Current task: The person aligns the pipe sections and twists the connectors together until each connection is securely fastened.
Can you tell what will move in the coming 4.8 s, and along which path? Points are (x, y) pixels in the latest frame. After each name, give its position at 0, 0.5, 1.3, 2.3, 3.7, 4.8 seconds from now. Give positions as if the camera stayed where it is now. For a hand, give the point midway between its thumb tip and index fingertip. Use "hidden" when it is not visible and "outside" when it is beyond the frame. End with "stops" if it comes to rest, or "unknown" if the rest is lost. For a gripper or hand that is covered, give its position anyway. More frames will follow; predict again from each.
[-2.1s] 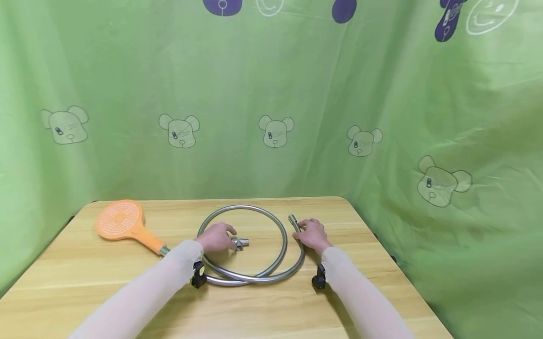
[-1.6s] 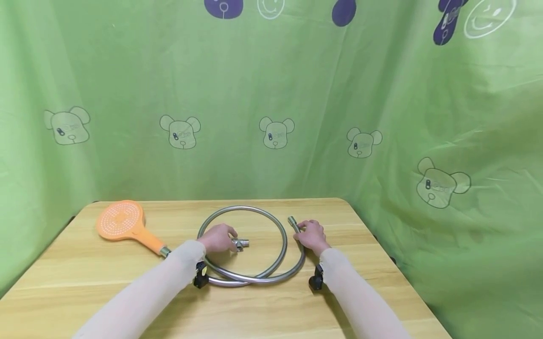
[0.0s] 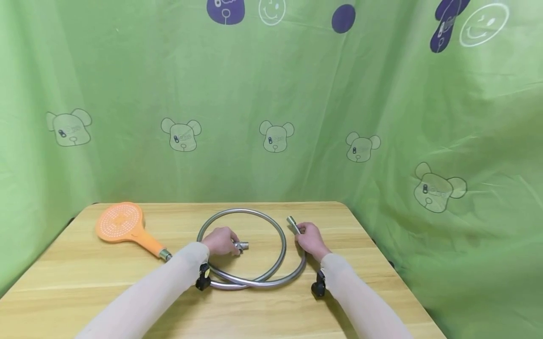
small chrome valve connector: (239, 246) (239, 243) (238, 237) (235, 234) (230, 228) (232, 228)
left hand: (253, 249) (254, 245) (253, 241) (251, 236) (246, 230) (248, 230)
right hand: (310, 232) (307, 228) (309, 222) (299, 217) (275, 218) (265, 224)

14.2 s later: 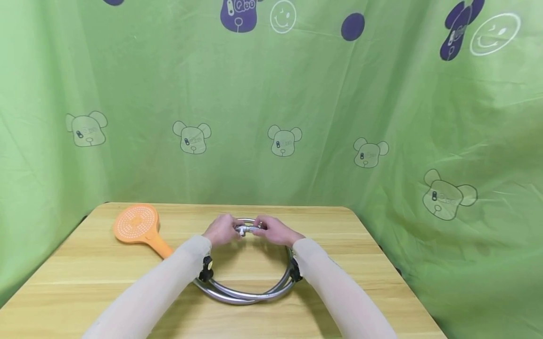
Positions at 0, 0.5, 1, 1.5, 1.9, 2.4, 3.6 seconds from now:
small chrome valve connector: (241, 229) (242, 228) (243, 226) (243, 228) (243, 227) (245, 222) (272, 215)
left hand: (257, 231) (259, 230) (261, 226) (260, 227) (261, 228) (262, 220) (258, 223)
right hand: (267, 230) (267, 229) (268, 227) (268, 229) (268, 228) (271, 226) (295, 224)

